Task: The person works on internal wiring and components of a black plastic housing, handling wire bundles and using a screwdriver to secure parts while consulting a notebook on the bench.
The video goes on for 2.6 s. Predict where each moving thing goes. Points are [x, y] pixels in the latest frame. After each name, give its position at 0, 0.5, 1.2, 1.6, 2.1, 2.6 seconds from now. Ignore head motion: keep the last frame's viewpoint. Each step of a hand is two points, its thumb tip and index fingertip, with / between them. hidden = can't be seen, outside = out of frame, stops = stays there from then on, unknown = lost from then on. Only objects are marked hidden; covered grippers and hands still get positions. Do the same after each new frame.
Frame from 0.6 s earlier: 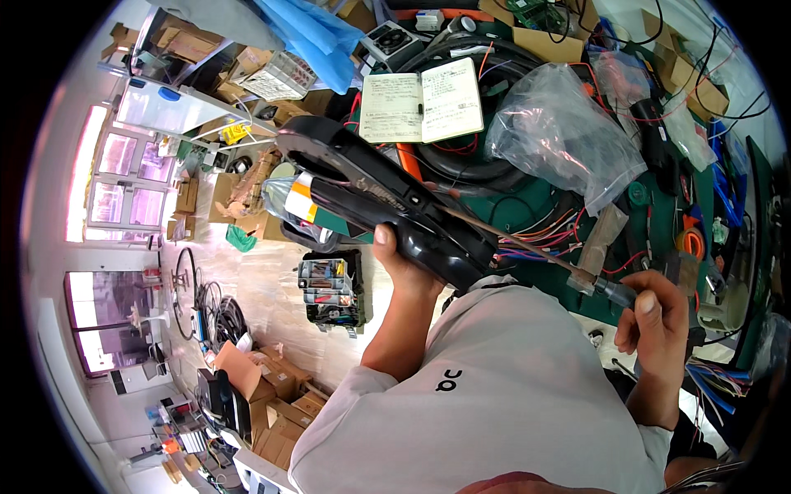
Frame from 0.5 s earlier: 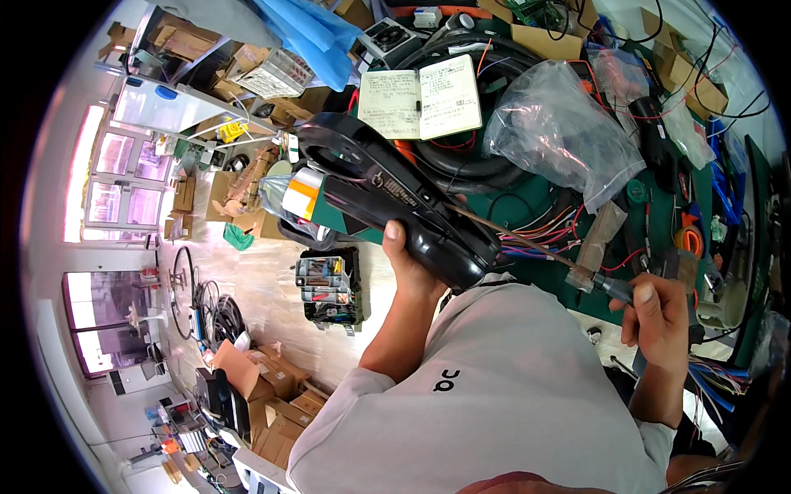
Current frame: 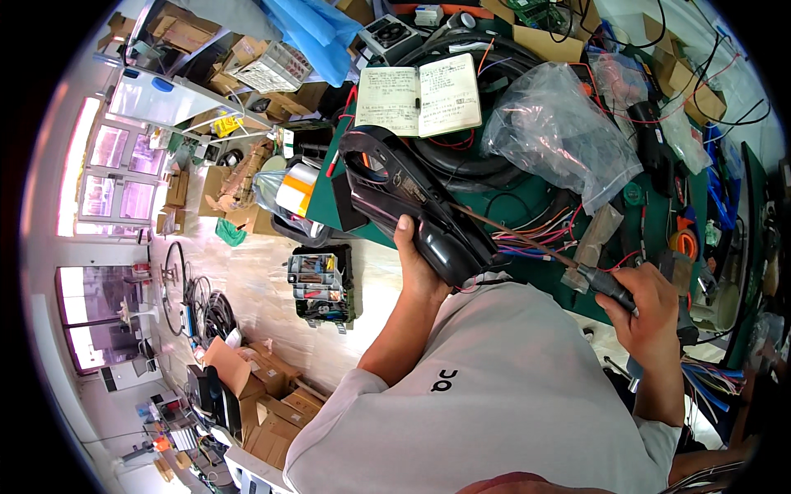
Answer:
long screwdriver with gray-black handle: [552, 254] [550, 254] [545, 255] [543, 254] [546, 256] [543, 269]
right hand: [599, 303]/[617, 276] [610, 294]/[615, 292] [592, 298]/[604, 277] [602, 293]/[597, 279] [599, 299]/[606, 302] [590, 308]/[587, 317]

